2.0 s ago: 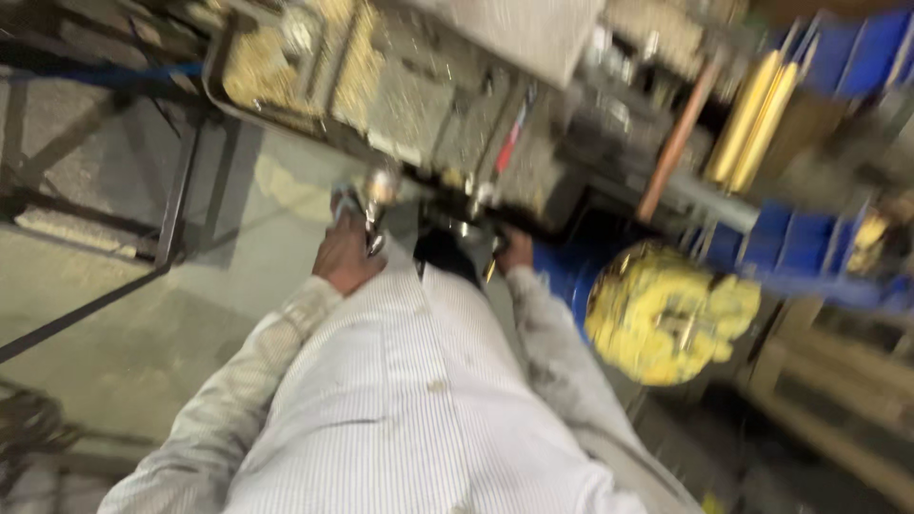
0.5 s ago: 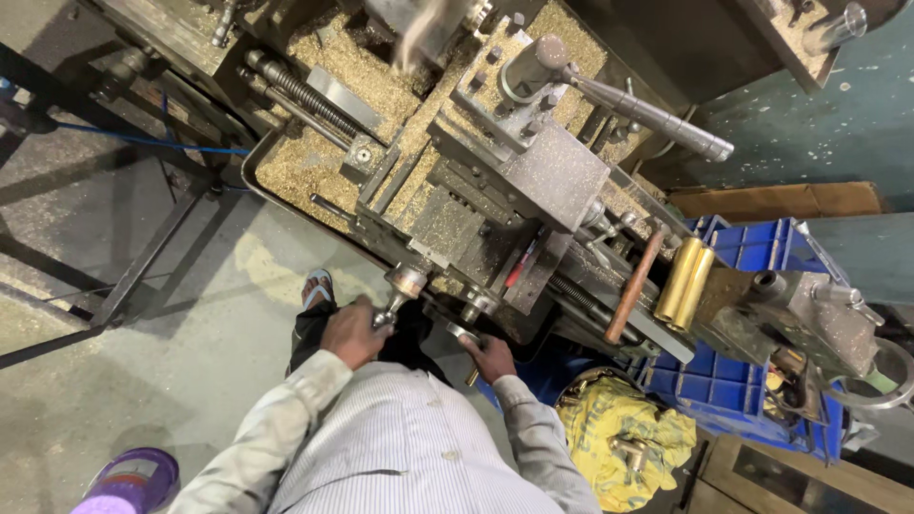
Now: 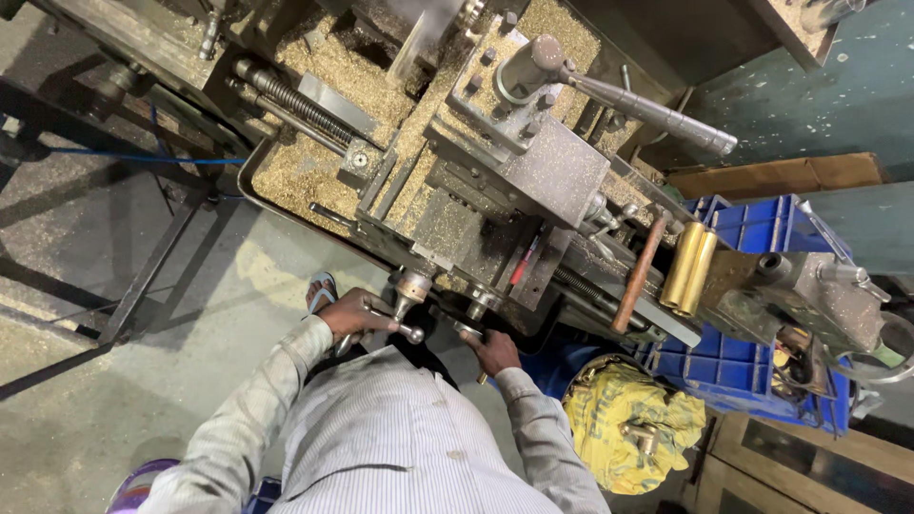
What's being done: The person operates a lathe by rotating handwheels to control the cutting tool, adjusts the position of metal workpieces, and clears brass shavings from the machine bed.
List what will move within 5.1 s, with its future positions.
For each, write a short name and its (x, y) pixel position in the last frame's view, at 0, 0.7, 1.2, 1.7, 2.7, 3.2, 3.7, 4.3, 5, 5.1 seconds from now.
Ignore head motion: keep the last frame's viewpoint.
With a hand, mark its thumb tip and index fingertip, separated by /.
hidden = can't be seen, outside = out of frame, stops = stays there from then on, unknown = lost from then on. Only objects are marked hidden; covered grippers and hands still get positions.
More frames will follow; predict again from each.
steel ball crank handle: (391, 323) (397, 317) (405, 319) (401, 329) (425, 303) (418, 309) (406, 305) stops
handwheel with brass handle: (460, 323) (456, 318) (465, 320) (474, 324) (483, 313) (477, 316) (481, 314) (484, 316) (471, 315) (471, 316)
lathe carriage with tool post: (507, 154) (506, 148) (514, 151) (512, 152) (498, 247) (496, 227) (500, 182) stops
short dark feed lever: (330, 216) (330, 216) (330, 216) (330, 216) hidden hidden (358, 222) (350, 217) (339, 218) (339, 218)
left hand: (393, 328)/(391, 323) (395, 316)/(416, 320) (409, 329)/(438, 342) (405, 338)/(410, 341) (418, 313)/(413, 302) (415, 321)/(406, 313) (358, 192)/(357, 163) (358, 187)/(352, 182) (349, 205)/(344, 205) (348, 203)/(343, 205)
right hand: (461, 334)/(485, 346) (454, 329)/(477, 334) (448, 324)/(474, 343) (435, 325)/(441, 328) (464, 331)/(478, 331) (481, 327)/(519, 320) (483, 324)/(517, 321) (485, 327)/(513, 320) (474, 327)/(510, 323) (473, 327)/(510, 323)

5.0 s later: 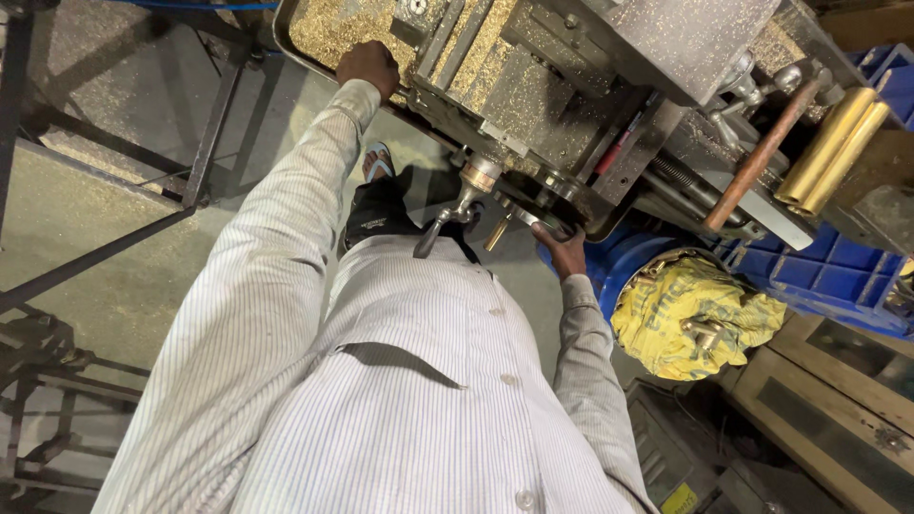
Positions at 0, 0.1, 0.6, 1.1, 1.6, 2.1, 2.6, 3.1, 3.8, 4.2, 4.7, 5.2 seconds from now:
steel ball crank handle: (454, 216) (454, 216) (454, 216) (454, 216) (454, 216) (454, 216) (454, 216) (454, 216) (472, 243) (483, 249) (484, 224) (475, 226)
handwheel with brass handle: (534, 213) (534, 214) (533, 217) (535, 237) (527, 231) (528, 227) (531, 228) (533, 213) (540, 242) (552, 247) (551, 220) (546, 223)
lathe carriage with tool post: (600, 46) (600, 46) (600, 46) (600, 46) (600, 46) (593, 45) (592, 45) (601, 39) (610, 51) (622, 64) (580, 142) (564, 155)
short dark feed lever: (383, 86) (383, 87) (385, 91) (373, 97) (372, 90) (371, 91) (371, 90) (378, 87) (397, 111) hidden hidden hidden
left hand: (393, 69)/(388, 69) (392, 66)/(387, 68) (393, 75)/(385, 74) (380, 61)/(370, 75) (376, 65)/(368, 74) (376, 64)/(370, 70) (376, 64)/(369, 72) (395, 89)/(368, 102) (508, 287)/(523, 291) (459, 245)/(463, 233) (474, 228)/(473, 222) (476, 230)/(469, 215)
right hand: (536, 228)/(578, 224) (536, 229)/(579, 224) (535, 233)/(579, 229) (533, 247)/(575, 241) (526, 246)/(572, 240) (522, 243)/(574, 234) (522, 241)/(575, 231) (520, 241)/(584, 230) (518, 258)/(550, 244) (518, 239)/(501, 243) (513, 228)/(510, 236) (549, 245)/(602, 237)

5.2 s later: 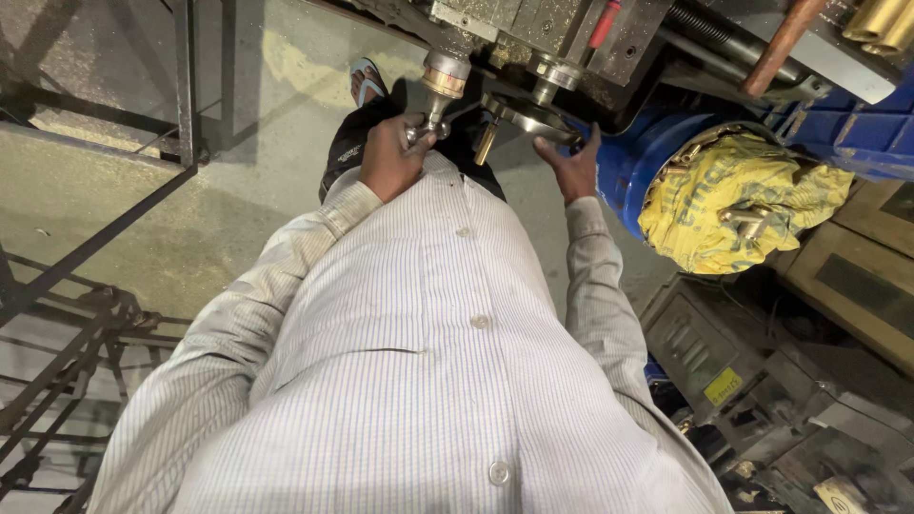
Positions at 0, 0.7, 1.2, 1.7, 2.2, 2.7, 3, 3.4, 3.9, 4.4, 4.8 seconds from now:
steel ball crank handle: (427, 130) (423, 134) (403, 139) stops
lathe carriage with tool post: (536, 17) outside stops
left hand: (435, 136)/(426, 119) (425, 129)/(415, 135) outside outside outside outside outside outside outside outside outside
right hand: (536, 145)/(601, 126) (531, 142)/(588, 122) (533, 139)/(580, 122) stops

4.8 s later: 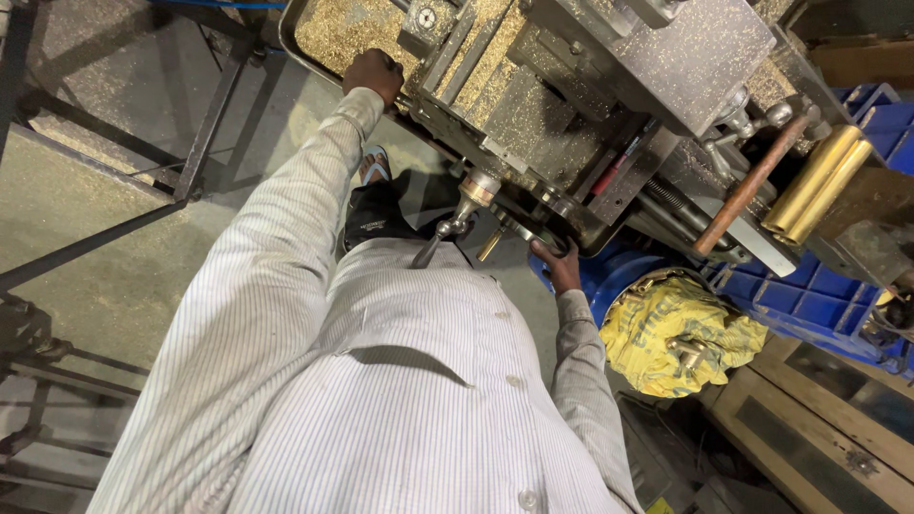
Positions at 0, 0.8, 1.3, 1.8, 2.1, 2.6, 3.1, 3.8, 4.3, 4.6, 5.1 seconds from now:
steel ball crank handle: (453, 226) (453, 226) (453, 226) (453, 226) (453, 226) (453, 226) (453, 226) (479, 268) (524, 294) stops
handwheel with brass handle: (531, 227) (535, 233) (536, 233) (536, 234) (537, 234) (538, 236) (544, 239) (547, 262) (585, 282) stops
lathe carriage with tool post: (600, 69) (600, 69) (600, 69) (600, 69) (603, 67) (610, 67) (627, 67) (643, 96) (687, 128) stops
left hand: (401, 66)/(391, 76) (393, 66)/(384, 72) (375, 76)/(370, 86) (375, 76)/(369, 88) (376, 76)/(370, 84) (379, 76)/(370, 85) (399, 102)/(380, 114) (482, 293)/(497, 288) (414, 241)/(404, 236) (333, 244)/(327, 239) (292, 242)/(290, 242)
right hand: (535, 245)/(569, 237) (534, 258)/(564, 244) (525, 267)/(561, 255) (519, 264)/(559, 251) (518, 262)/(561, 250) (516, 263)/(564, 252) (523, 259)/(575, 250) (505, 268)/(541, 272) (527, 274)/(523, 266) (521, 268)/(523, 274) (495, 227)/(495, 235)

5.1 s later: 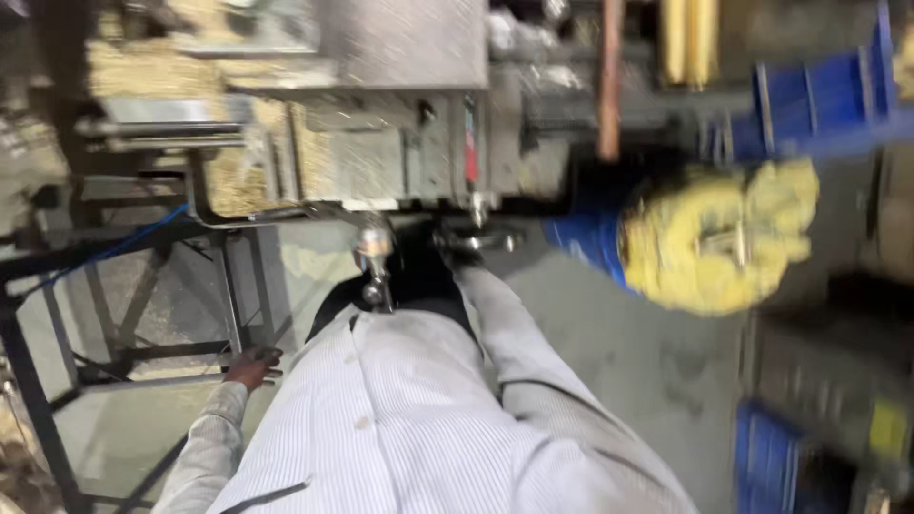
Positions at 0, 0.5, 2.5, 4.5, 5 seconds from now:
lathe carriage with tool post: (378, 79) (425, 104) (475, 93) stops
brass T-shaped fitting: (207, 2) (207, 2) (207, 2) (207, 2) (252, 18)
left hand: (287, 348)/(291, 349) (111, 334)/(117, 325) outside outside outside
right hand: (455, 248)/(463, 255) (477, 270)/(503, 244) outside outside (195, 37)/(225, 43)

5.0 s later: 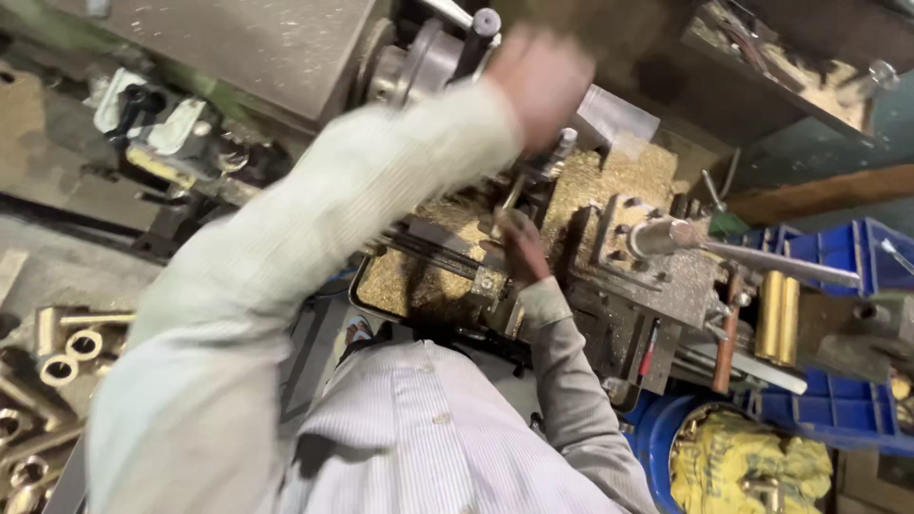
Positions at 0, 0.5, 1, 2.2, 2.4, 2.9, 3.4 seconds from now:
long steel T-handle wrench: (486, 26) (323, 61) (361, 113) stops
brass T-shaped fitting: (511, 197) (505, 200) (538, 205) (351, 320) hidden hidden hidden
left hand: (542, 110)/(540, 105) (477, 118)/(470, 109) (360, 358)/(356, 369) (369, 326)/(356, 317) (440, 293)/(443, 293) (417, 301)/(412, 300) (159, 311)/(157, 309)
right hand: (499, 207)/(493, 206) (498, 212)/(490, 210) (531, 223)/(512, 211) (539, 376)/(539, 360) (546, 371)/(543, 357) (532, 361)/(531, 347) (453, 334)/(451, 321)

